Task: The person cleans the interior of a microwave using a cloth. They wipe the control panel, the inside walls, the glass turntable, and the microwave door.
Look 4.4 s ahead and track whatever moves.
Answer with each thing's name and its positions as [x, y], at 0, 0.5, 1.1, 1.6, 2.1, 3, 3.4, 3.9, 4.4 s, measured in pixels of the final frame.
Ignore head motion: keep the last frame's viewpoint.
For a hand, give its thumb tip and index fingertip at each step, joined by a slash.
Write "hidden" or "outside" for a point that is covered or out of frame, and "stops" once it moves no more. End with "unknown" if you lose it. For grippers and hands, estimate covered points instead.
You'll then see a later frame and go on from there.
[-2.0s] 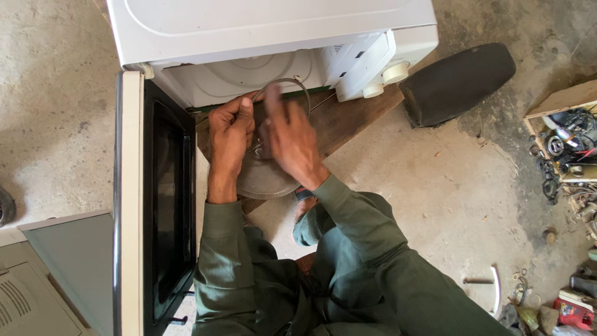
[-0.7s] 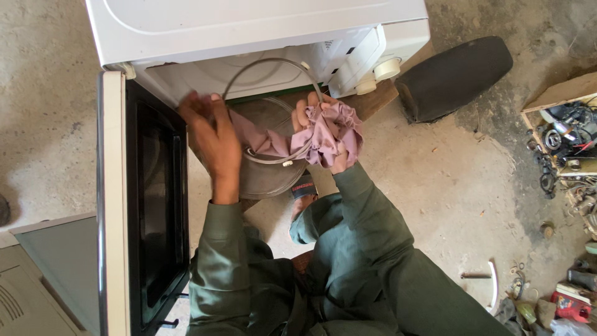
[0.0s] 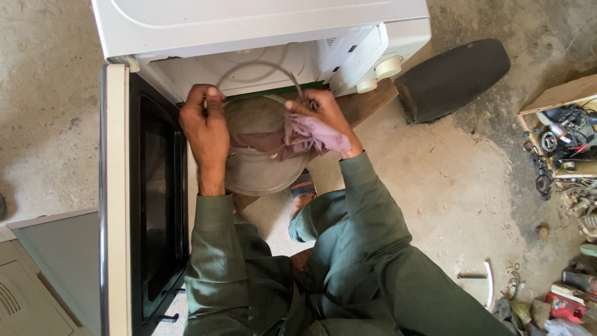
turntable roller ring: [254, 107] [248, 96] [262, 113] [243, 92] [264, 112] [262, 114] [243, 90] [227, 81] [257, 72]
pink cloth: [308, 133] [305, 126] [305, 132] [289, 139] [306, 129] [305, 131] [286, 137] [272, 147] [291, 121]
left hand: [213, 87]/[222, 100] [195, 79]/[215, 95] [224, 84]/[235, 103] [186, 78]/[206, 94] [226, 83]/[239, 102] [227, 85]/[238, 104] [185, 80]/[209, 95] [174, 97]/[195, 101] [230, 91]/[248, 104]
right hand: [290, 106]/[295, 115] [295, 95]/[290, 95] [287, 96]/[295, 103] [284, 107]/[275, 107] [292, 93]/[304, 104] [290, 92]/[298, 102] [282, 105]/[275, 106] [277, 142]/[278, 128] [293, 93]/[287, 93]

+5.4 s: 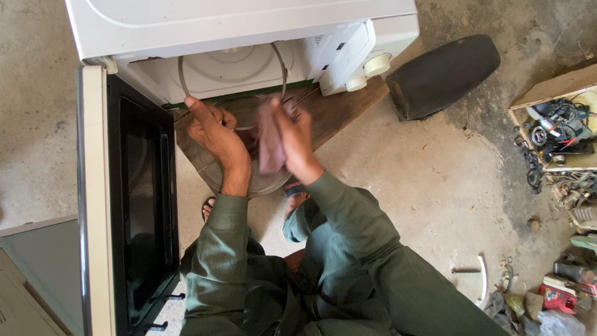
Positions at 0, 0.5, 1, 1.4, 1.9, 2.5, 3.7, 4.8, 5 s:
turntable roller ring: [232, 82] [242, 84] [237, 82] [231, 81] [235, 83] [231, 83] [233, 81] [230, 85] [215, 82]
pink cloth: [271, 136] [284, 124] [284, 115] [266, 140] [265, 149] [262, 150] [264, 146] [281, 129] [257, 147]
right hand: [275, 106]/[266, 109] [291, 92]/[281, 98] [291, 83]/[282, 88] [272, 106]/[264, 116] [270, 113]/[262, 120] [268, 114]/[258, 122] [268, 112]/[258, 118] [283, 98]/[274, 102] [255, 113]/[250, 119]

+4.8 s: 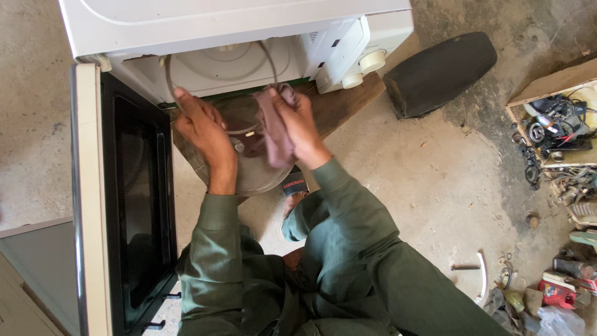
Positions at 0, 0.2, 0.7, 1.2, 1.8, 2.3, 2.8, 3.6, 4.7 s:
turntable roller ring: [222, 84] [206, 81] [232, 90] [231, 92] [235, 92] [236, 91] [236, 91] [224, 91] [234, 90]
pink cloth: [275, 127] [251, 146] [279, 115] [279, 112] [279, 114] [282, 113] [282, 115] [271, 124] [281, 111]
left hand: [175, 93]/[208, 120] [173, 101]/[209, 127] [184, 92]/[214, 124] [181, 87]/[208, 124] [185, 86]/[211, 124] [186, 83]/[209, 123] [185, 83]/[209, 121] [183, 90]/[213, 126] [188, 82]/[210, 120]
right hand: [276, 96]/[267, 101] [249, 112]/[244, 118] [288, 85]/[278, 84] [289, 83]/[277, 82] [290, 84]/[277, 83] [293, 82]/[282, 81] [290, 84]/[278, 84] [278, 93]/[268, 95] [289, 80]/[279, 81]

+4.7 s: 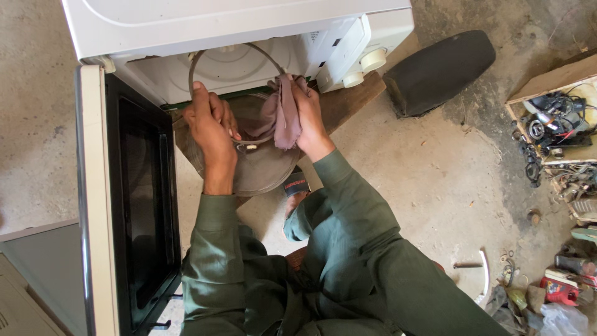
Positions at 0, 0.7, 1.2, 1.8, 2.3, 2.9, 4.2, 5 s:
turntable roller ring: [238, 91] [236, 88] [238, 90] [236, 90] [232, 81] [238, 82] stops
pink cloth: [284, 112] [278, 120] [284, 112] [291, 120] [273, 120] [277, 112] [282, 114] [268, 131]
left hand: [193, 84]/[214, 122] [193, 86]/[217, 123] [194, 84]/[213, 121] [177, 86]/[210, 89] [172, 94]/[204, 111] [189, 101]/[223, 122] [186, 96]/[214, 123] [186, 91]/[215, 120]
right hand: [291, 82]/[282, 82] [288, 91]/[276, 91] [292, 79]/[281, 82] [288, 87]/[282, 88] [289, 100]/[278, 95] [289, 88]/[274, 82] [297, 86]/[281, 86] [283, 106]/[270, 101]

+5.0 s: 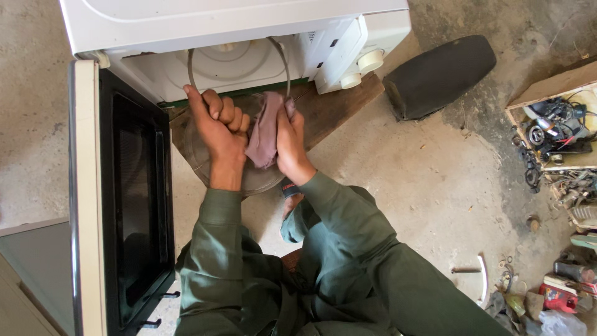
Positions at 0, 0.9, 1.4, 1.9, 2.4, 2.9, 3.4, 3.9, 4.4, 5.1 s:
turntable roller ring: [239, 79] [247, 83] [243, 81] [241, 81] [241, 81] [246, 80] [254, 85] stops
pink cloth: [266, 130] [287, 106] [279, 112] [271, 122] [267, 129] [269, 125] [286, 111] [287, 106] [280, 113] [287, 110]
right hand: [281, 105]/[268, 100] [297, 80]/[282, 78] [292, 82]/[277, 85] [287, 97]/[274, 94] [283, 104]/[271, 99] [288, 105]/[276, 102] [303, 86]/[291, 83] [301, 83]/[287, 80] [295, 86]/[281, 87] [299, 83]/[284, 84]

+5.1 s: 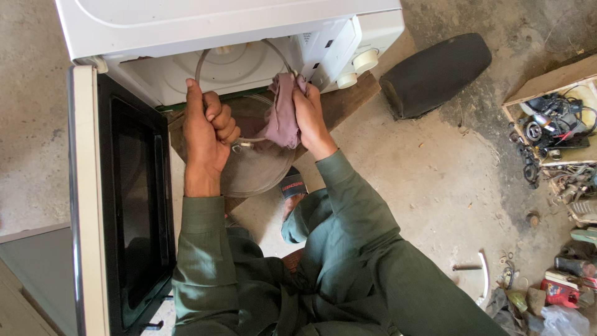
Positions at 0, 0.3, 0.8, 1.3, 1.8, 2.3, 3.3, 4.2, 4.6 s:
turntable roller ring: [245, 88] [239, 82] [241, 83] [250, 88] [247, 87] [239, 83] [236, 81] [231, 88] [223, 83]
pink cloth: [284, 111] [262, 129] [267, 126] [284, 113] [283, 110] [272, 119] [262, 131] [269, 116] [281, 111]
left hand: [183, 81]/[202, 118] [182, 87]/[210, 121] [182, 91]/[210, 121] [188, 85]/[210, 119] [187, 83]/[206, 117] [182, 86]/[209, 118] [178, 94]/[209, 122] [171, 86]/[192, 104] [161, 101]/[188, 113]
right hand: [294, 84]/[280, 85] [278, 108]/[269, 102] [288, 107]/[276, 98] [300, 85]/[285, 85] [297, 82]/[282, 82] [289, 92]/[275, 92] [278, 107]/[268, 100] [289, 101]/[279, 94] [306, 101]/[289, 90]

